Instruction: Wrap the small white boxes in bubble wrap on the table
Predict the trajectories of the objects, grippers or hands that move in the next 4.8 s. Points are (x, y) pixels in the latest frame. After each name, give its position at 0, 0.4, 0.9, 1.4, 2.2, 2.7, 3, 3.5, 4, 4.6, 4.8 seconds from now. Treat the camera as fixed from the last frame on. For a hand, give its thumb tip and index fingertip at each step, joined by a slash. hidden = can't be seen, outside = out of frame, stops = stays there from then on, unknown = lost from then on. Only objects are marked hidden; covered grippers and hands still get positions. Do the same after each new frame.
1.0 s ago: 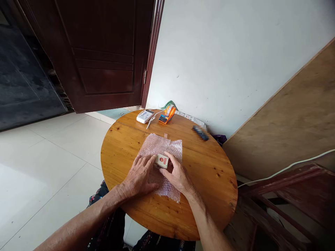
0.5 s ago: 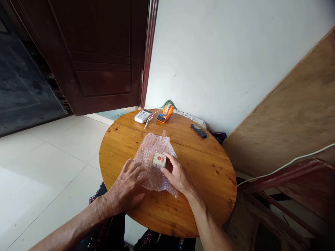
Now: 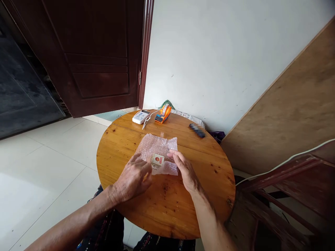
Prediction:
pinkish bubble wrap sheet: (158, 155) (161, 153) (161, 153) (163, 154) (159, 153) (159, 150) (164, 149) (167, 151) (170, 155) (165, 152) (162, 151)
left hand: (147, 172)/(150, 176) (152, 154)/(154, 155) (158, 157)/(155, 159) (160, 158)/(158, 159) (143, 153)/(143, 149) (144, 158)/(145, 157) (155, 159)/(155, 159) (158, 164)/(158, 167) (162, 163)/(165, 164) (163, 164)/(167, 163) (165, 165)/(167, 160)
right hand: (175, 156)/(169, 151) (167, 161)/(167, 155) (169, 159)/(168, 158) (172, 162)/(171, 159) (161, 164)/(156, 158) (160, 162)/(158, 163) (163, 163)/(158, 159) (171, 167)/(163, 157) (178, 163)/(183, 157) (167, 155)/(172, 148) (166, 155)/(169, 149)

